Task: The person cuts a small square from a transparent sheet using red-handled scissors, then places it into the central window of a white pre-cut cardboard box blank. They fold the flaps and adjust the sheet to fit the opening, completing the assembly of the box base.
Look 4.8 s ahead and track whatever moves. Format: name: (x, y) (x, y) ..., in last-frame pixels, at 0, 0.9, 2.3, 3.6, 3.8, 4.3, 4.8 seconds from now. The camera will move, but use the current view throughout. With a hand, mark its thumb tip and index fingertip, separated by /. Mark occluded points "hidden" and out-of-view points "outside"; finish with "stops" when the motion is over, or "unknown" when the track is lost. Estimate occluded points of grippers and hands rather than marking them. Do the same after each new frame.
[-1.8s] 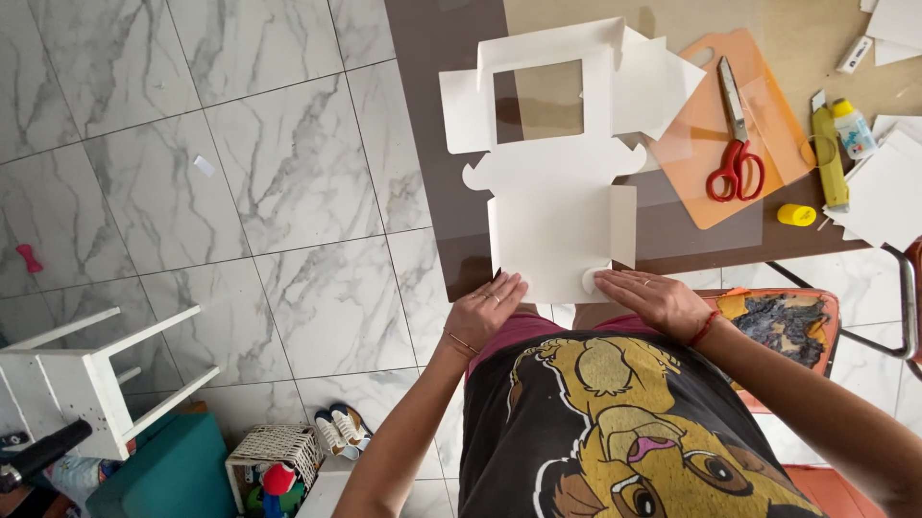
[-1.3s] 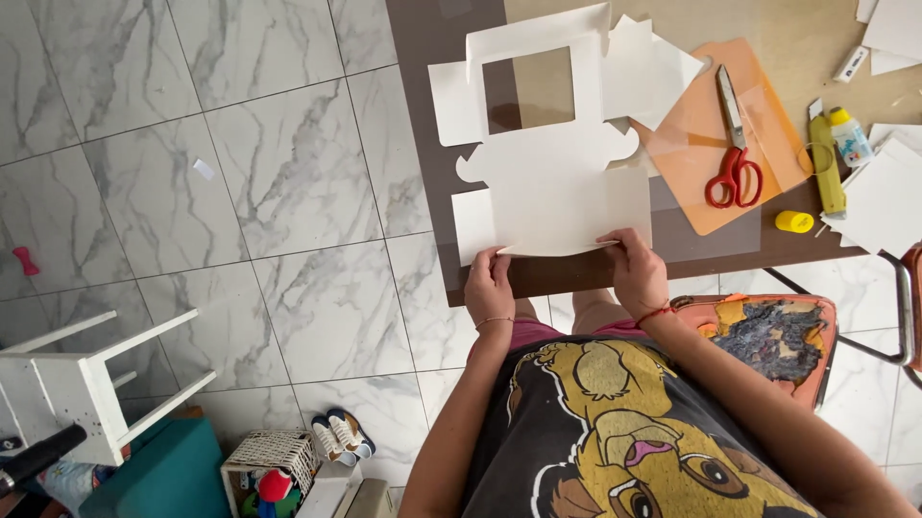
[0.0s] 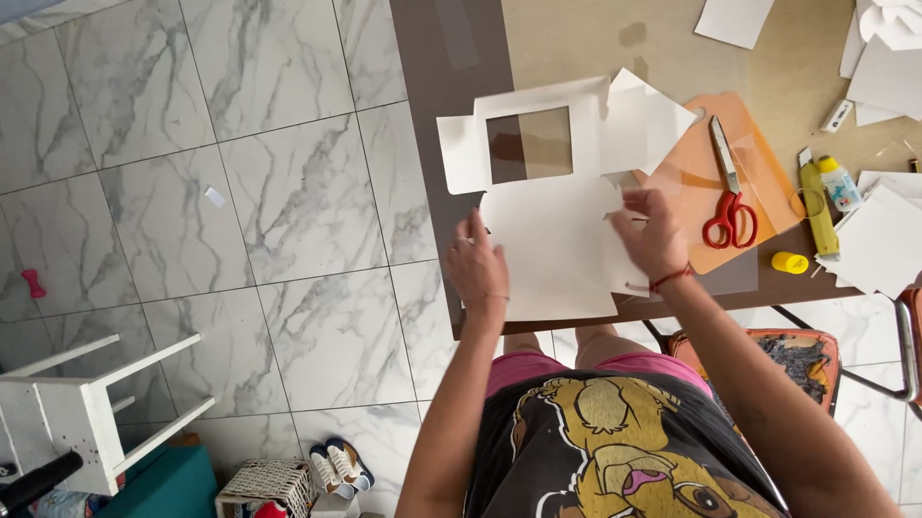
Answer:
white cardboard box blank with window: (547, 196) (545, 202) (559, 301) (596, 195) (600, 201) (613, 249) (622, 294)
left hand: (497, 251)/(473, 212) (480, 173)/(439, 149) (524, 266)/(525, 274) (538, 194)/(569, 157) (572, 204)/(607, 167) (603, 226)/(632, 200) (582, 270)/(618, 228)
right hand: (612, 215)/(626, 195) (623, 149)/(651, 120) (664, 308)/(649, 280) (897, 171)/(853, 167) (664, 257)/(652, 213) (666, 260)/(651, 229) (645, 279)/(636, 261)

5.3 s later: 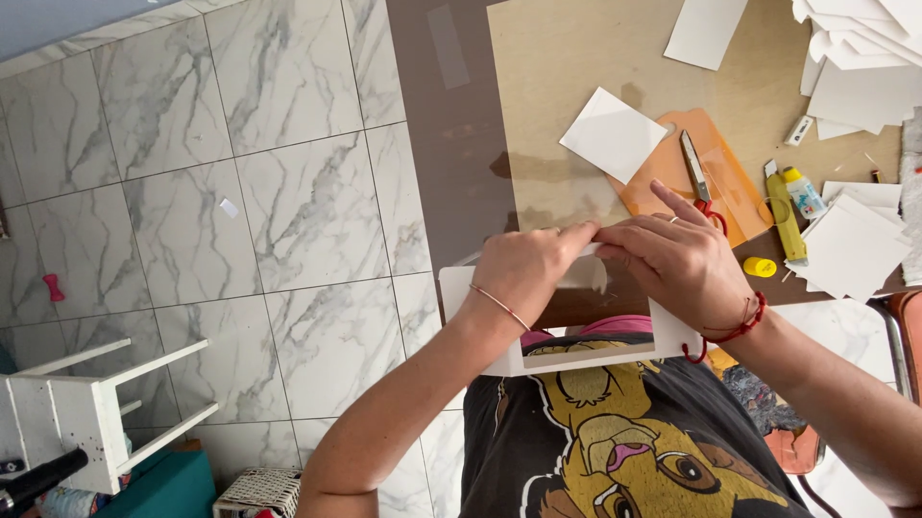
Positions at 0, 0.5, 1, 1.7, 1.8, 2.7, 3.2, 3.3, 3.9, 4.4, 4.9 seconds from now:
white cardboard box blank with window: (588, 281) (587, 286) (589, 281) (593, 277) (595, 276) (586, 277) (543, 269) (537, 266) (524, 194) (508, 165) (507, 165)
left hand: (563, 248)/(588, 231) (576, 255)/(562, 257) (547, 249)/(534, 243) (541, 250)/(531, 239) (542, 248)/(530, 240) (533, 257)/(523, 251) (488, 232)/(485, 232) (482, 230)/(480, 232) (529, 247)/(528, 236) (596, 311)/(596, 291) (532, 294)/(542, 275)
right hand: (603, 254)/(600, 243) (603, 255)/(608, 255) (624, 243)/(618, 245) (636, 242)/(634, 240) (639, 240)/(637, 240) (672, 246)/(670, 235) (650, 261)/(630, 199) (641, 246)/(643, 193) (608, 230)/(627, 186) (573, 270)/(574, 263) (618, 206)/(663, 168)

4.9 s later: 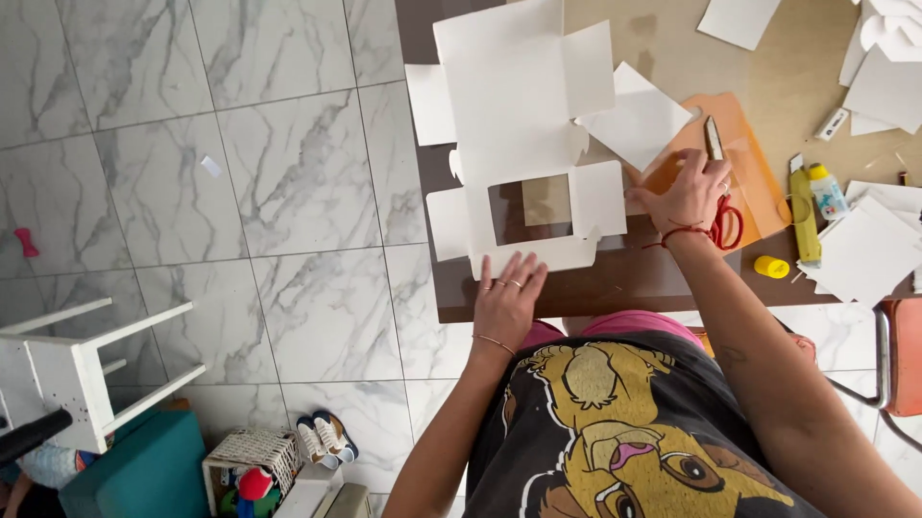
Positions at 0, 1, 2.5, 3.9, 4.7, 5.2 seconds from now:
small transparent plastic sheet: (689, 173) (718, 175) (541, 200) (545, 211) (551, 213) (556, 212)
left hand: (534, 286)/(546, 267) (533, 296)/(549, 280) (533, 287)/(546, 265) (500, 248)/(471, 227) (492, 240)/(470, 230) (517, 230)/(491, 232)
right hand: (630, 195)/(684, 157) (758, 180)/(761, 173) (558, 172)/(556, 168) (568, 220)/(557, 194) (568, 228)/(561, 198) (570, 228)/(561, 198)

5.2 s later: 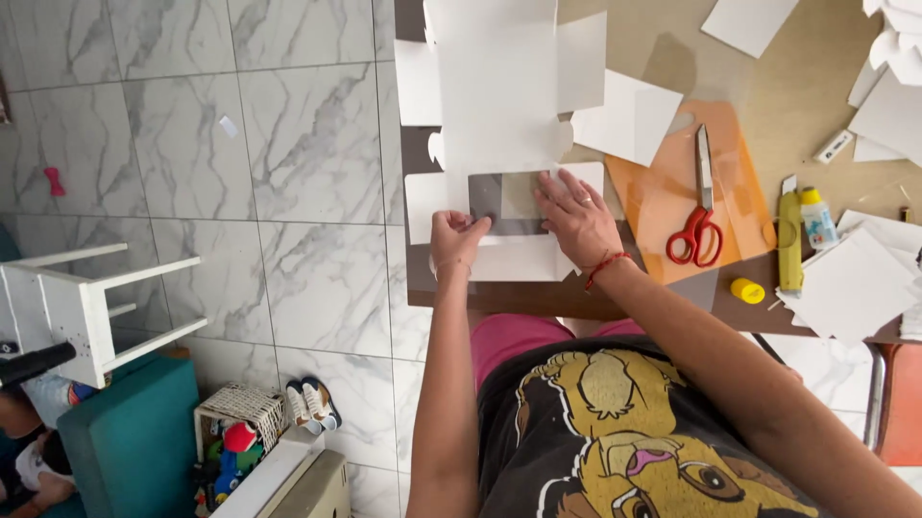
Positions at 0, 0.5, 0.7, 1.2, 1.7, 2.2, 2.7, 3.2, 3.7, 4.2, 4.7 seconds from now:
red-handled scissors: (702, 207) (702, 207) (702, 207) (699, 209) (743, 300) (703, 328) (700, 324) (699, 325) (692, 320) (698, 317) (723, 302)
small transparent plastic sheet: (519, 206) (504, 192) (513, 198) (603, 218) (594, 214) (635, 210) (632, 204) (633, 205) (631, 208) (638, 210) (685, 228)
left hand: (488, 221)/(463, 221) (499, 208)/(487, 207) (490, 218)/(471, 208) (552, 233)/(503, 188) (534, 223)/(474, 176) (563, 219)/(509, 175) (568, 220)/(514, 176) (571, 223)/(521, 177) (573, 227)/(523, 184) (578, 224)/(535, 184) (633, 247)/(597, 202)
right hand: (542, 225)/(535, 193) (634, 210)/(638, 190) (695, 258)/(730, 226) (680, 248)/(711, 220) (692, 349)/(708, 323) (688, 408)/(661, 334) (687, 403)/(657, 328) (684, 407)/(657, 324) (665, 389)/(664, 328) (658, 366)/(672, 332) (672, 339)/(683, 315)

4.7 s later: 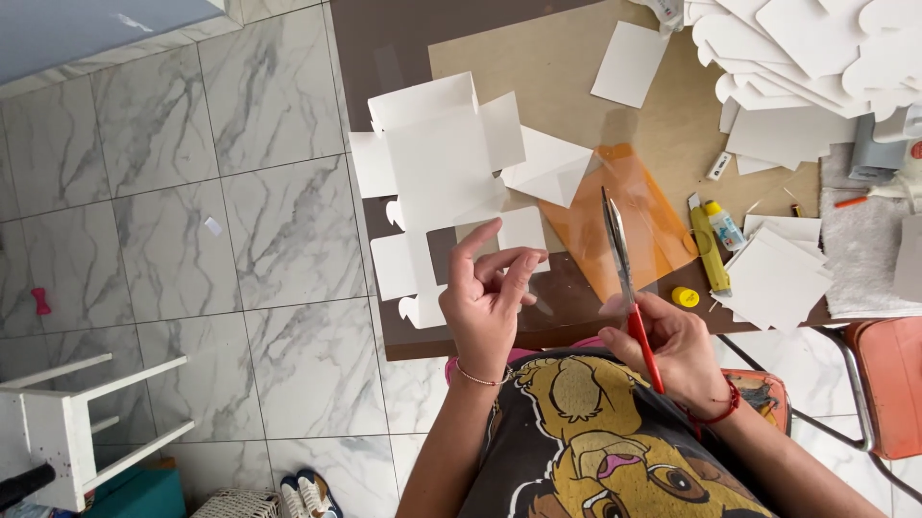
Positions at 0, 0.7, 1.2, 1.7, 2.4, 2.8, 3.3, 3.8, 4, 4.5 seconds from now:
red-handled scissors: (630, 295) (649, 281) (652, 251) (610, 249) (607, 242) stops
small transparent plastic sheet: (565, 233) (599, 238) (555, 233) (470, 241) (463, 248) stops
left hand: (532, 255)/(496, 224) (566, 264)/(538, 230) (528, 253)/(499, 223) (463, 262)/(436, 244) (467, 270)/(457, 272) (422, 288)/(408, 270) (440, 278)/(418, 260) stops
right hand: (598, 335)/(605, 313) (615, 319)/(621, 294) (619, 290)/(624, 277) (611, 288)/(616, 266) (503, 259)/(514, 236) (504, 251)/(507, 240) (509, 248)/(509, 242) (502, 244)/(507, 240) (503, 246)/(508, 239) (503, 247)/(497, 223)

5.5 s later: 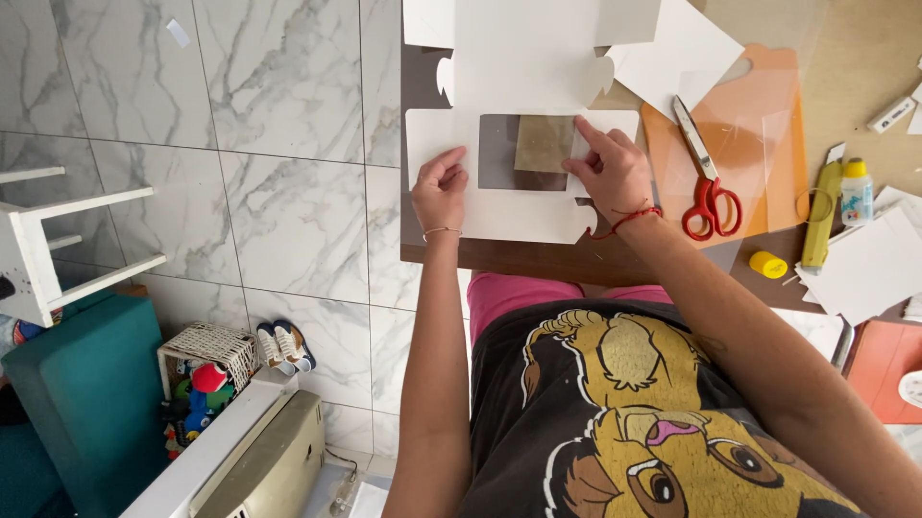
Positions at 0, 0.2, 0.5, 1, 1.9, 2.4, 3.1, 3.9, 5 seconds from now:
small transparent plastic sheet: (523, 152) (523, 154) (523, 152) (524, 152) (644, 191) (786, 166) (825, 241) (763, 219) (776, 266)
left hand: (464, 173)/(459, 150) (462, 175)/(457, 151) (469, 176)/(462, 153) (567, 163)/(568, 114) (632, 219)/(644, 159) (652, 275)/(655, 173) (705, 321)/(720, 188) (679, 336)/(722, 187) (782, 313)/(839, 234)
right hand: (568, 163)/(579, 122) (568, 165)/(579, 122) (565, 166)/(579, 123) (570, 162)/(578, 122) (674, 268)/(672, 134) (799, 214)/(836, 163) (749, 430)/(713, 293) (809, 312)/(828, 149) (802, 296)/(798, 203)

